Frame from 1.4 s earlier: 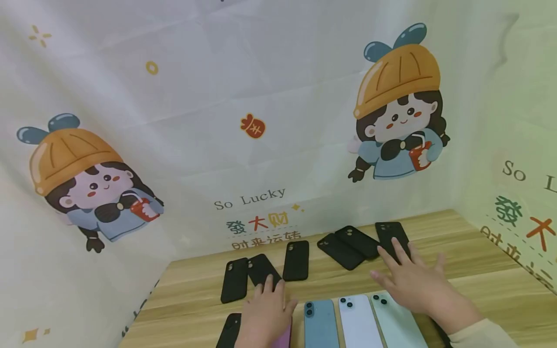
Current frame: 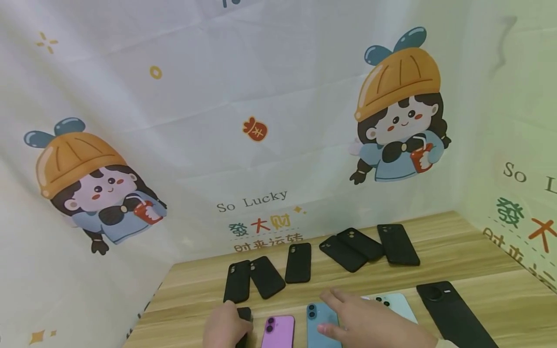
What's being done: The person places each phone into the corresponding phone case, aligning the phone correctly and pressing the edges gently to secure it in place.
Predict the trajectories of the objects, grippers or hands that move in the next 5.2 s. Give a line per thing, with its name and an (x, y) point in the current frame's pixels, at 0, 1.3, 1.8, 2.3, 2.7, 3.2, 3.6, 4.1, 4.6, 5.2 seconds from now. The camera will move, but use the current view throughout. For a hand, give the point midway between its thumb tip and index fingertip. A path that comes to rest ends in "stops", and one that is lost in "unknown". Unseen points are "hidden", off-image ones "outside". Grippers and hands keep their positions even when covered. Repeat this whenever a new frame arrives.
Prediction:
black phone: (243, 326) (324, 265) (341, 254) (343, 258) (343, 259) (341, 262) (339, 270) (336, 278) stops
black phone case: (237, 282) (237, 282) (237, 282) (237, 282) (237, 282) (237, 282) (238, 280) (240, 277) (235, 282) (260, 252)
left hand: (241, 315) (300, 233) (313, 241) (314, 246) (315, 247) (313, 253) (261, 250) (241, 276) (238, 275) (258, 242)
right hand: (310, 303) (318, 247) (340, 232) (338, 235) (339, 236) (336, 239) (338, 239) (331, 246) (332, 251) (336, 249)

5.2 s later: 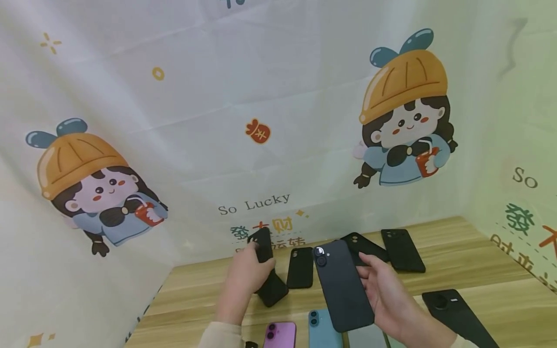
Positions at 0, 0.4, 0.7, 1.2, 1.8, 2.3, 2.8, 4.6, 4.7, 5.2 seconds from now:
black phone: (343, 286) (358, 264) (348, 270) (345, 273) (349, 277) (350, 286) (356, 296) (407, 296) stops
black phone case: (261, 256) (337, 271) (344, 272) (344, 273) (348, 277) (350, 286) (356, 297) (407, 296) stops
left hand: (259, 245) (327, 259) (334, 254) (318, 252) (324, 263) (323, 272) (329, 274) (344, 280) (346, 279) (338, 272)
right hand: (339, 254) (347, 239) (338, 245) (331, 252) (345, 274) (349, 283) (352, 280) (365, 262) (366, 264) (361, 264)

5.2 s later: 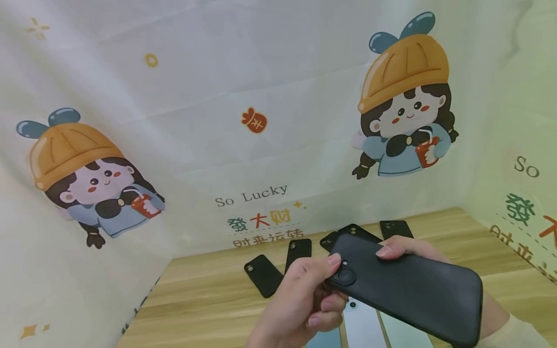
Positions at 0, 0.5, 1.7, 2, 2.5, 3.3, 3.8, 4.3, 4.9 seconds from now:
black phone: (403, 288) (376, 253) (343, 235) (334, 252) (345, 317) (337, 233) (337, 232) (338, 229) (345, 225)
black phone case: (403, 288) (376, 253) (343, 234) (334, 252) (345, 317) (337, 232) (337, 231) (338, 228) (345, 225)
left hand: (334, 263) (320, 243) (298, 237) (290, 241) (323, 275) (289, 232) (299, 241) (300, 241) (314, 247)
right hand: (358, 255) (375, 212) (367, 238) (367, 234) (341, 275) (361, 228) (354, 230) (357, 227) (364, 218)

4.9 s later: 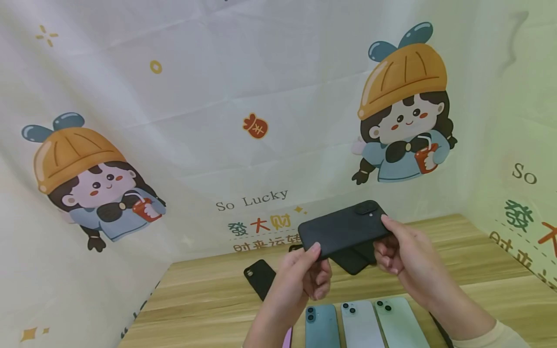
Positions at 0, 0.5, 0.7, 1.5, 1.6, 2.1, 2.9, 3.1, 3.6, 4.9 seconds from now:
black phone: (345, 229) (360, 259) (357, 275) (353, 286) (339, 285) (244, 316) (237, 333) stops
black phone case: (345, 229) (360, 259) (357, 275) (353, 286) (339, 285) (244, 316) (237, 333) stops
pink phone: (287, 339) (287, 339) (287, 339) (287, 339) (287, 339) (287, 339) (287, 339) (287, 339) (284, 332) (302, 292)
left hand: (314, 251) (331, 266) (330, 258) (327, 264) (315, 263) (235, 297) (224, 327) (242, 323) (276, 324) (301, 251)
right hand: (364, 222) (377, 224) (367, 230) (353, 240) (346, 244) (345, 239) (349, 236) (347, 240) (338, 255) (317, 272)

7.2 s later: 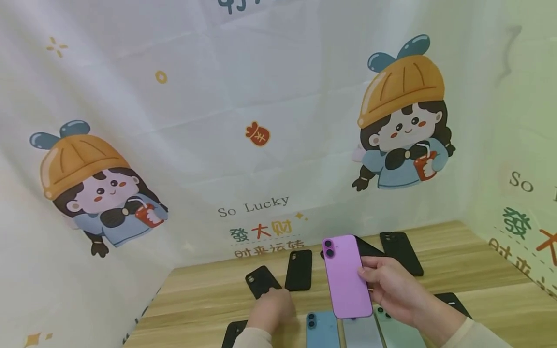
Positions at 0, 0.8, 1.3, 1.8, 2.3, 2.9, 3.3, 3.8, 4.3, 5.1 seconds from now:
pink phone: (347, 276) (345, 276) (345, 280) (345, 278) (350, 272) (342, 279) (340, 283) (346, 289) (349, 286) (374, 300)
black phone case: hidden (267, 291) (271, 288) (294, 251) (329, 269) (341, 280) (340, 283) (346, 288) (348, 285) (373, 297)
right hand: (342, 258) (339, 257) (339, 261) (339, 259) (339, 254) (333, 255) (334, 263) (343, 280) (338, 267) (339, 272)

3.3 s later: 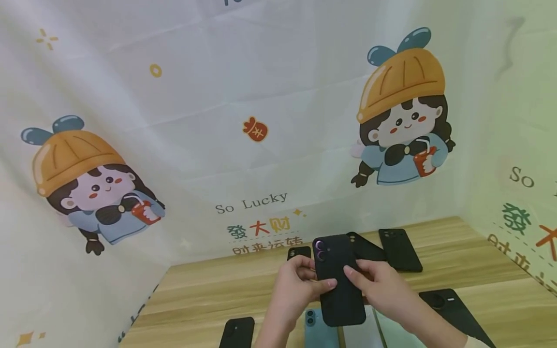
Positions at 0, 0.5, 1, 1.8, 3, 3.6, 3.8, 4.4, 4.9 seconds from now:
pink phone: (339, 280) (345, 286) (348, 284) (374, 298) (336, 247) stops
black phone case: (339, 280) (345, 286) (348, 283) (374, 295) (336, 245) stops
left hand: (319, 268) (326, 272) (322, 264) (316, 274) (300, 252) (293, 251) (291, 253) stops
right hand: (333, 260) (342, 277) (337, 264) (338, 269) (365, 249) (362, 251) stops

